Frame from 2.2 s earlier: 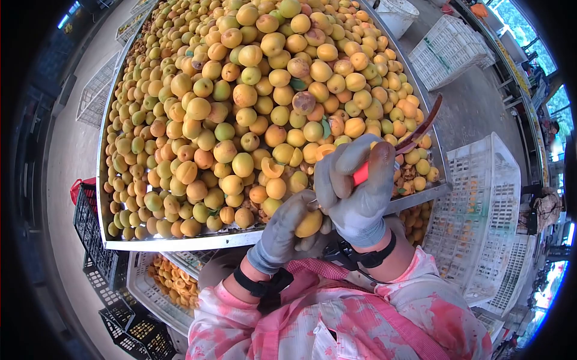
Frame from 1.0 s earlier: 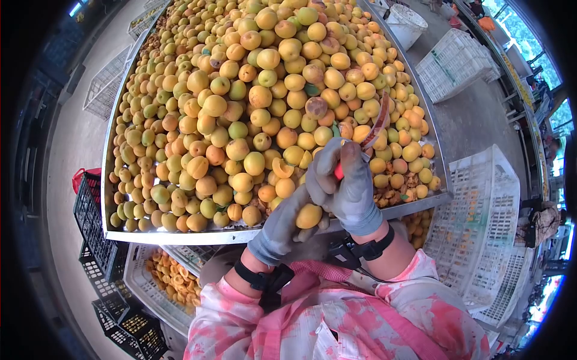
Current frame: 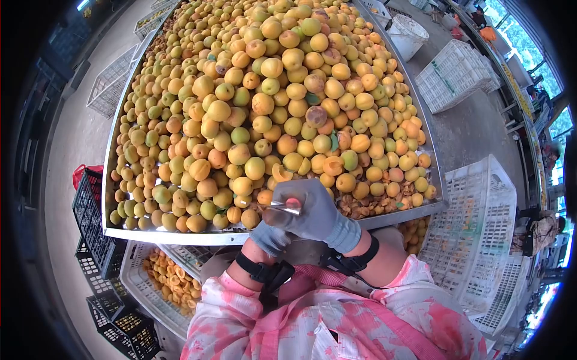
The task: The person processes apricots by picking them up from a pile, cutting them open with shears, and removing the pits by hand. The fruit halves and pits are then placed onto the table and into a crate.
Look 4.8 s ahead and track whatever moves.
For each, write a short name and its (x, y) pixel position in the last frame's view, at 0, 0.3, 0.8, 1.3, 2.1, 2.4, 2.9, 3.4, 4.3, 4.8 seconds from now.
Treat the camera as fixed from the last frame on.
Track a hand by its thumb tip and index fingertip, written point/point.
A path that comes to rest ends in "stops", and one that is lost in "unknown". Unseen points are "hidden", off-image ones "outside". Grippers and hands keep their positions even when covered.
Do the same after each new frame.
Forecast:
curved knife with red handle: (283, 209) (279, 221) (377, 156) (314, 176) (312, 185) (313, 186) (323, 173) (315, 173) (302, 190) (300, 190)
yellow apricot: (299, 205) (298, 199) (297, 189) (293, 193) (294, 205) (293, 206) (303, 189) (299, 189) (281, 179) (281, 179)
left hand: (308, 212)/(309, 198) (279, 214)/(288, 204) (292, 174)/(309, 175) (316, 205)/(293, 164) (311, 211)/(295, 179) (312, 212)/(294, 181) (291, 189)/(299, 161) (302, 198)/(305, 173) (279, 189)/(283, 161) (273, 179)/(286, 165)
right hand: (263, 215)/(281, 207) (261, 234)/(277, 219) (350, 146)/(345, 149) (300, 178)/(296, 181) (300, 188)/(293, 195) (301, 187)/(292, 194) (317, 174)/(301, 174) (317, 177)/(305, 165) (303, 205)/(308, 188) (296, 203)/(302, 164)

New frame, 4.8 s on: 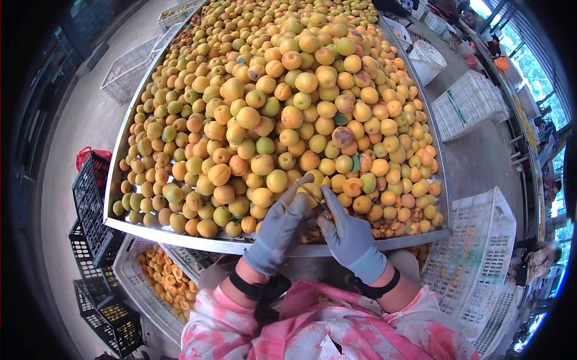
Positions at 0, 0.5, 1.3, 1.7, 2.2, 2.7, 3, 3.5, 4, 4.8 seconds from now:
curved knife with red handle: (325, 208) (321, 209) (322, 211) (322, 214) (327, 221) (322, 213) (316, 216) (311, 238) (330, 235) (376, 196)
yellow apricot: (308, 195) (309, 196) (310, 198) (308, 202) (312, 207) (311, 201) (302, 204) (302, 228) (302, 237) (314, 204)
left hand: (304, 196)/(312, 182) (302, 194)/(311, 183) (322, 204)/(309, 181) (318, 205)/(312, 187) (321, 218)/(318, 191) (322, 207)/(316, 187) (317, 208)/(312, 193) (310, 236)/(313, 214) (306, 243)/(314, 223) (312, 204)/(318, 190)
right hand: (319, 220)/(329, 183) (315, 220)/(324, 185) (318, 221)/(327, 184) (315, 224)/(323, 185) (321, 231)/(326, 194) (316, 223)/(327, 179) (309, 225)/(311, 179) (306, 250)/(292, 209) (316, 244)/(310, 207) (370, 181)/(371, 147)

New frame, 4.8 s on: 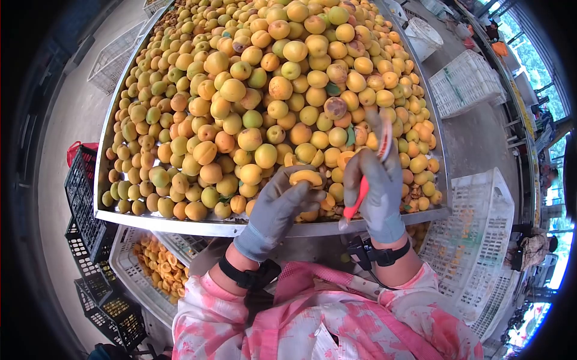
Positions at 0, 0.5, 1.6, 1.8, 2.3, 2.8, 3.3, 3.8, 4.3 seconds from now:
curved knife with red handle: (374, 169) (393, 194) (317, 171) (325, 170) (378, 146) (374, 168) (402, 149) (334, 173) (323, 176)
yellow apricot: (306, 179) (318, 189) hidden hidden (325, 206) (327, 208) (327, 183) (311, 191) (307, 192)
left hand: (303, 179)/(310, 164) (327, 192)/(329, 179) (332, 208)/(330, 191) (335, 212)/(333, 196) (343, 215)/(347, 196) (325, 184)/(339, 204) (323, 179)/(338, 180) (337, 208)/(316, 164) (332, 202)/(310, 171)
right hand: (367, 152)/(368, 115) (366, 176)/(387, 141) (298, 182)/(302, 179) (301, 185)/(304, 186) (378, 133)/(364, 167) (361, 173)/(346, 179) (392, 133)/(374, 144) (329, 167)/(313, 174) (317, 183)/(305, 184)

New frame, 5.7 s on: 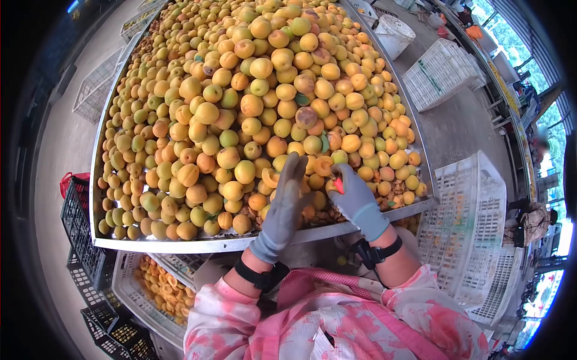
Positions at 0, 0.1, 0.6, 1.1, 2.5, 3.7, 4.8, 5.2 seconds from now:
curved knife with red handle: (339, 184) (344, 180) (336, 169) (322, 182) (311, 190) (306, 195) (300, 196) (299, 198)
orange-yellow apricot: (331, 187) (331, 186) (303, 181) (306, 187) (289, 184) (292, 188) (286, 190) (284, 191)
left hand: (314, 195)/(299, 157) (301, 184)/(293, 157) (295, 180)/(310, 168) (296, 190)/(309, 173) (277, 188)/(294, 167) (296, 197)/(298, 177) (300, 200)/(286, 171) (296, 201)/(282, 172)
right hand: (330, 191)/(339, 167) (331, 191)/(337, 166) (326, 183)/(321, 163) (322, 189)/(318, 171) (311, 206)/(314, 167) (305, 210)/(310, 167) (298, 211)/(301, 168) (297, 211)/(297, 169)

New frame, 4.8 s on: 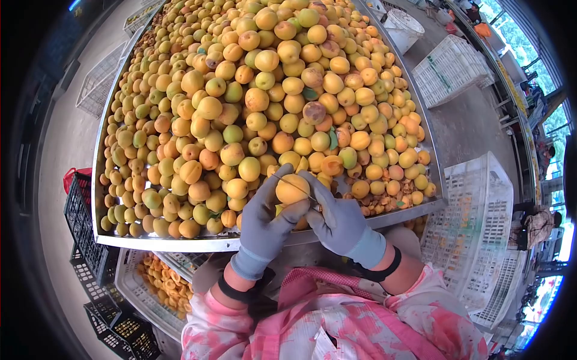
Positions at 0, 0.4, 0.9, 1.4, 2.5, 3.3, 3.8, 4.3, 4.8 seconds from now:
curved knife with red handle: (307, 196) (306, 199) (301, 198) (289, 200) (296, 213) (300, 220) (315, 225) (341, 189) (358, 159)
orange-yellow apricot: (292, 190) (290, 192) (288, 193) (280, 198) (284, 205) (290, 211) (296, 219) (302, 212) (304, 199)
left hand: (307, 202)/(292, 170) (303, 202)/(288, 171) (305, 204)/(282, 170) (298, 202)/(282, 170) (303, 208)/(290, 193) (303, 215)/(301, 203) (310, 232)/(305, 211) (314, 222)/(306, 194) (312, 212)/(309, 182)
right hand: (305, 212)/(309, 167) (304, 212)/(304, 168) (300, 213)/(303, 166) (295, 223)/(294, 173) (299, 224)/(299, 181) (306, 230)/(301, 187) (317, 229)/(307, 190) (333, 196)/(332, 180) (338, 165)/(343, 166)

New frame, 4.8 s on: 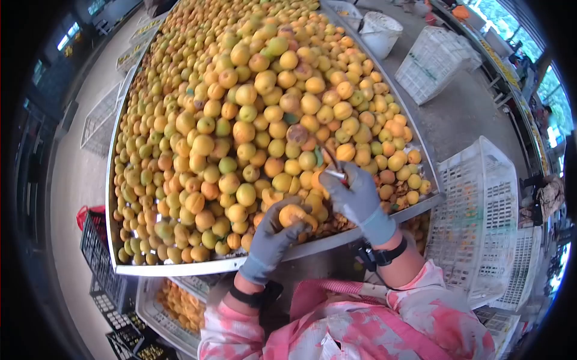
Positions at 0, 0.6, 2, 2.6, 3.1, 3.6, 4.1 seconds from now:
curved knife with red handle: (337, 173) (308, 190) (304, 197) (302, 197) (304, 199) (328, 182) (335, 184)
orange-yellow apricot: (294, 216) (290, 211) (290, 210) (289, 211) (282, 206) (294, 213) (299, 219)
left hand: (302, 226)/(297, 200) (302, 218)/(291, 193) (289, 224)/(282, 190) (286, 222)/(276, 192) (269, 206)/(282, 186) (298, 212)/(298, 199) (313, 222)/(308, 206)
right hand: (318, 181)/(325, 181) (289, 198)/(307, 187) (296, 202)/(284, 186) (295, 205)/(288, 185) (295, 206)/(289, 187) (312, 179)/(316, 160) (319, 182)/(319, 164)

